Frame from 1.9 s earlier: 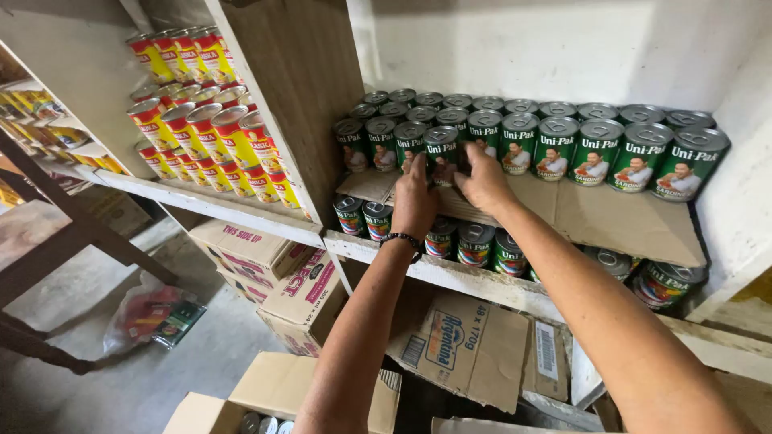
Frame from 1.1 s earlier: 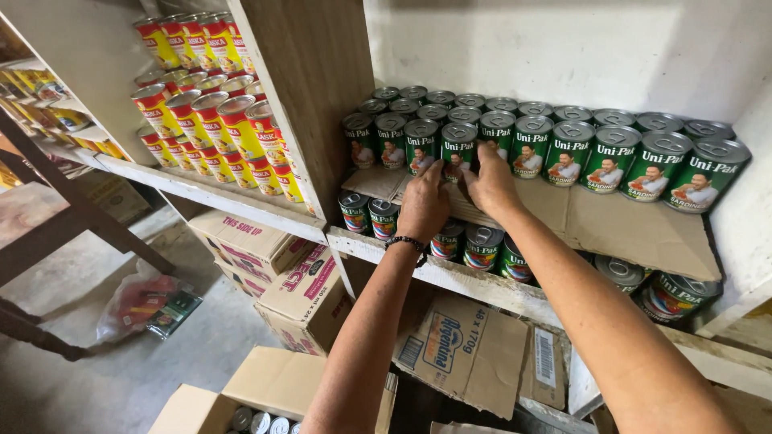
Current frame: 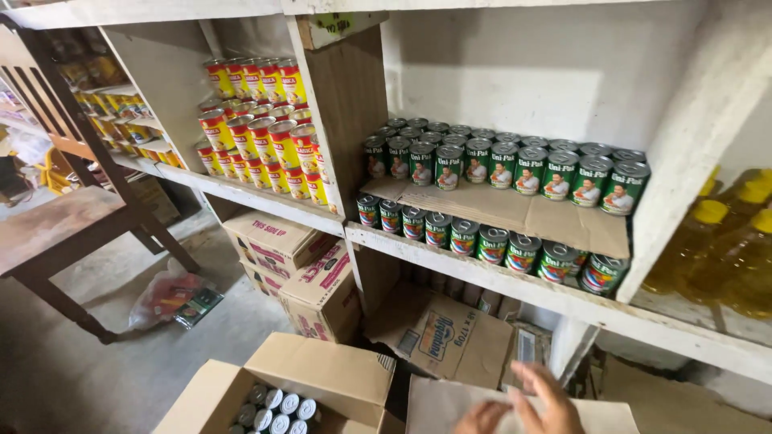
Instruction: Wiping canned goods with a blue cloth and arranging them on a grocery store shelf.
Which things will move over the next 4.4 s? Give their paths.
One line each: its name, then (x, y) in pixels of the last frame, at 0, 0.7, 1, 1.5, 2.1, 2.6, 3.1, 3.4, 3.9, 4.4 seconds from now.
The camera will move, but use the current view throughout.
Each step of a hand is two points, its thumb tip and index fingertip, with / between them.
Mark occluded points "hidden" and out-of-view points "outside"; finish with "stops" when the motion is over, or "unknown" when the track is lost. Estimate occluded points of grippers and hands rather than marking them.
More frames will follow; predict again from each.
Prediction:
green Uni-Pak sardine can: hidden outside outside outside outside outside outside outside (328, 425) (382, 433)
left hand: (500, 418)/(509, 407) outside outside outside outside outside outside outside (320, 433)/(311, 410) (341, 403)/(386, 405)
right hand: (512, 399)/(515, 368) outside outside outside outside outside outside outside outside outside

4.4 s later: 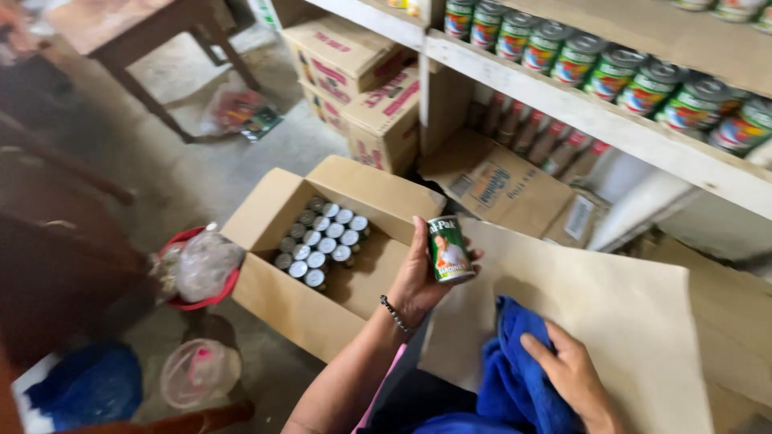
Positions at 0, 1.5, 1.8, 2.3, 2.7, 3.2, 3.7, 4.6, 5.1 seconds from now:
blue cloth: (519, 368) (534, 369) (548, 366) (557, 359) (542, 350) (579, 351) (571, 363) (567, 351) (556, 352)
green Uni-Pak sardine can: (450, 250) (542, 280) (545, 280) (549, 297) (559, 254) (587, 272) (599, 280) (575, 290) (579, 281)
left hand: (413, 219)/(455, 229) (510, 258)/(540, 274) (513, 267)/(548, 279) (531, 277)/(552, 291) (539, 232)/(554, 245) (591, 249)/(596, 246) (576, 241)/(587, 269) (556, 246)/(580, 256) (561, 252)/(577, 249)
right hand: (526, 345)/(522, 322) (525, 322)/(526, 294) (547, 290)/(542, 271) (592, 273)/(576, 240) (550, 303)/(575, 265) (629, 266)/(644, 226) (613, 310)/(632, 264) (644, 277)/(626, 241) (574, 307)/(621, 270)

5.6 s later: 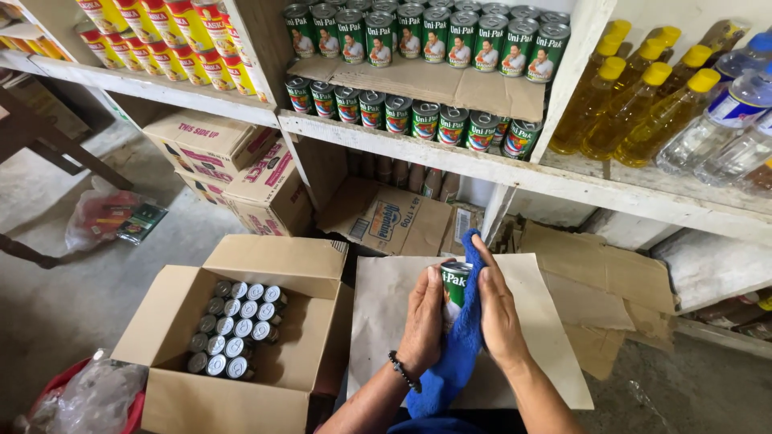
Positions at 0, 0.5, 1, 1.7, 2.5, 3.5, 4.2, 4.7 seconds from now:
blue cloth: (458, 338) (461, 329) (436, 340) (448, 343) (449, 341) (458, 343) (438, 350) (441, 351)
green Uni-Pak sardine can: (455, 291) (453, 286) (442, 258) (446, 279) (444, 273) (453, 285) (427, 262) (431, 273)
left hand: (435, 274)/(459, 265) (440, 270)/(461, 267) (418, 241)/(443, 247) (427, 256)/(456, 255) (426, 255)/(450, 248) (426, 262)/(459, 258) (391, 237)/(427, 246) (395, 241)/(437, 236)
right hand: (485, 274)/(475, 242) (484, 255)/(460, 236) (437, 310)/(439, 267) (462, 286)/(473, 249) (457, 291)/(464, 246) (484, 267)/(464, 238) (441, 326)/(445, 286) (454, 321)/(460, 281)

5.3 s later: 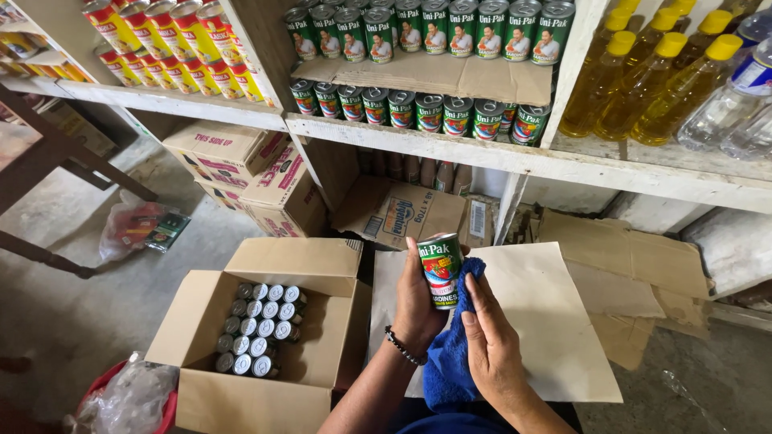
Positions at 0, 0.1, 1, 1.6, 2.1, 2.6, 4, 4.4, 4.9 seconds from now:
blue cloth: (451, 347) (451, 348) (471, 341) (457, 342) (445, 346) (449, 338) (439, 341) (451, 344) (463, 351)
green Uni-Pak sardine can: (442, 270) (441, 271) (463, 292) (447, 282) (438, 282) (439, 287) (424, 278) (441, 296) (428, 285)
left hand: (407, 241)/(448, 235) (406, 241)/(447, 235) (445, 273)/(469, 259) (422, 256)/(451, 267) (405, 251)/(451, 253) (420, 269)/(454, 271) (395, 255)/(426, 252) (417, 263)/(452, 266) (396, 256)/(428, 261)
right hand: (464, 318)/(469, 278) (462, 319)/(467, 280) (493, 259)/(467, 235) (474, 277)/(462, 244) (448, 326)/(451, 285) (441, 317)/(440, 280) (429, 346)/(422, 317) (443, 324)/(440, 287) (489, 315)/(465, 302)

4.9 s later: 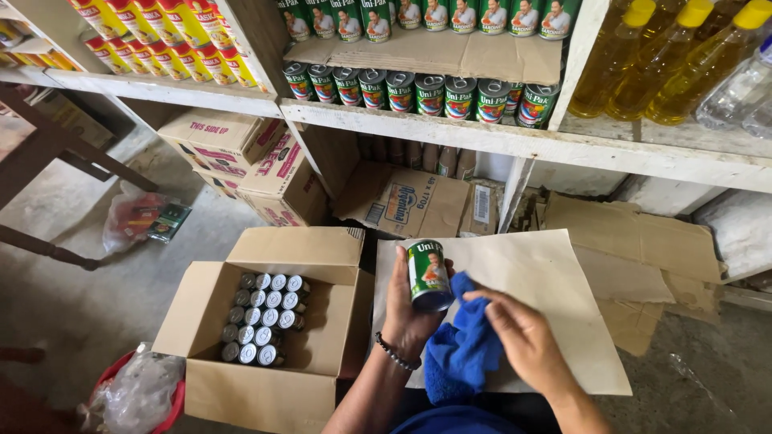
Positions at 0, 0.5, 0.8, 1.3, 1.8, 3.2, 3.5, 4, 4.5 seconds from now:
green Uni-Pak sardine can: (429, 276) (449, 288) (436, 284) (447, 289) (443, 277) (457, 268) (448, 263) (451, 265) (455, 267)
left hand: (396, 247)/(430, 251) (413, 252)/(450, 245) (420, 268)/(444, 257) (421, 259)/(450, 253) (409, 248)/(444, 262) (448, 252)/(452, 255) (432, 248)/(433, 249) (435, 248)/(444, 249) (442, 253)/(444, 256)
right hand: (492, 307)/(468, 293) (508, 266)/(488, 250) (434, 297)/(427, 266) (465, 276)/(455, 246) (474, 268)/(454, 243) (489, 280)/(495, 257) (480, 294)/(488, 259) (457, 306)/(491, 257) (473, 288)/(487, 260)

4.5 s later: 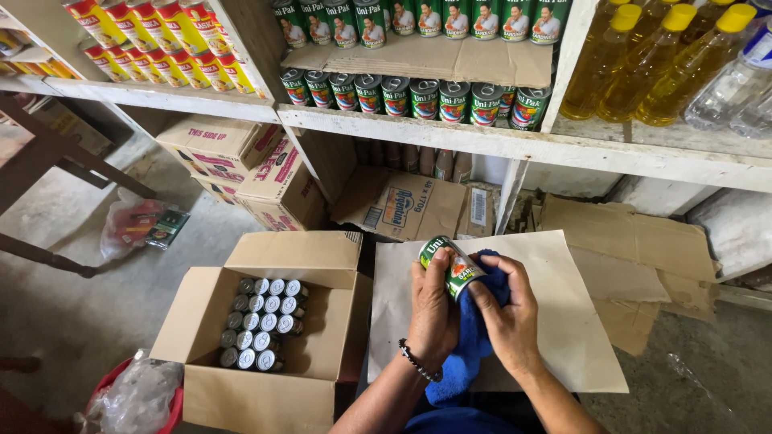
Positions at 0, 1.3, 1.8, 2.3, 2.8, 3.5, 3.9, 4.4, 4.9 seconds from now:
blue cloth: (472, 332) (487, 293) (500, 307) (477, 297) (480, 304) (473, 317) (470, 308) (492, 304) (492, 303)
green Uni-Pak sardine can: (451, 268) (440, 278) (436, 299) (438, 303) (447, 305) (453, 302) (462, 311) (457, 311) (458, 322)
left hand: (438, 254)/(441, 257) (410, 262)/(441, 274) (462, 329)/(442, 273) (460, 314)/(453, 276) (466, 325)/(460, 285) (466, 311)/(456, 275) (468, 314)/(468, 282) (466, 324)/(464, 290) (467, 344)/(474, 304)
right hand: (469, 288)/(482, 260) (446, 327)/(437, 284) (532, 299)/(518, 270) (442, 339)/(435, 300) (460, 356)/(441, 320) (470, 326)/(468, 291) (467, 316)/(464, 295) (480, 354)/(457, 345) (497, 340)/(472, 328)

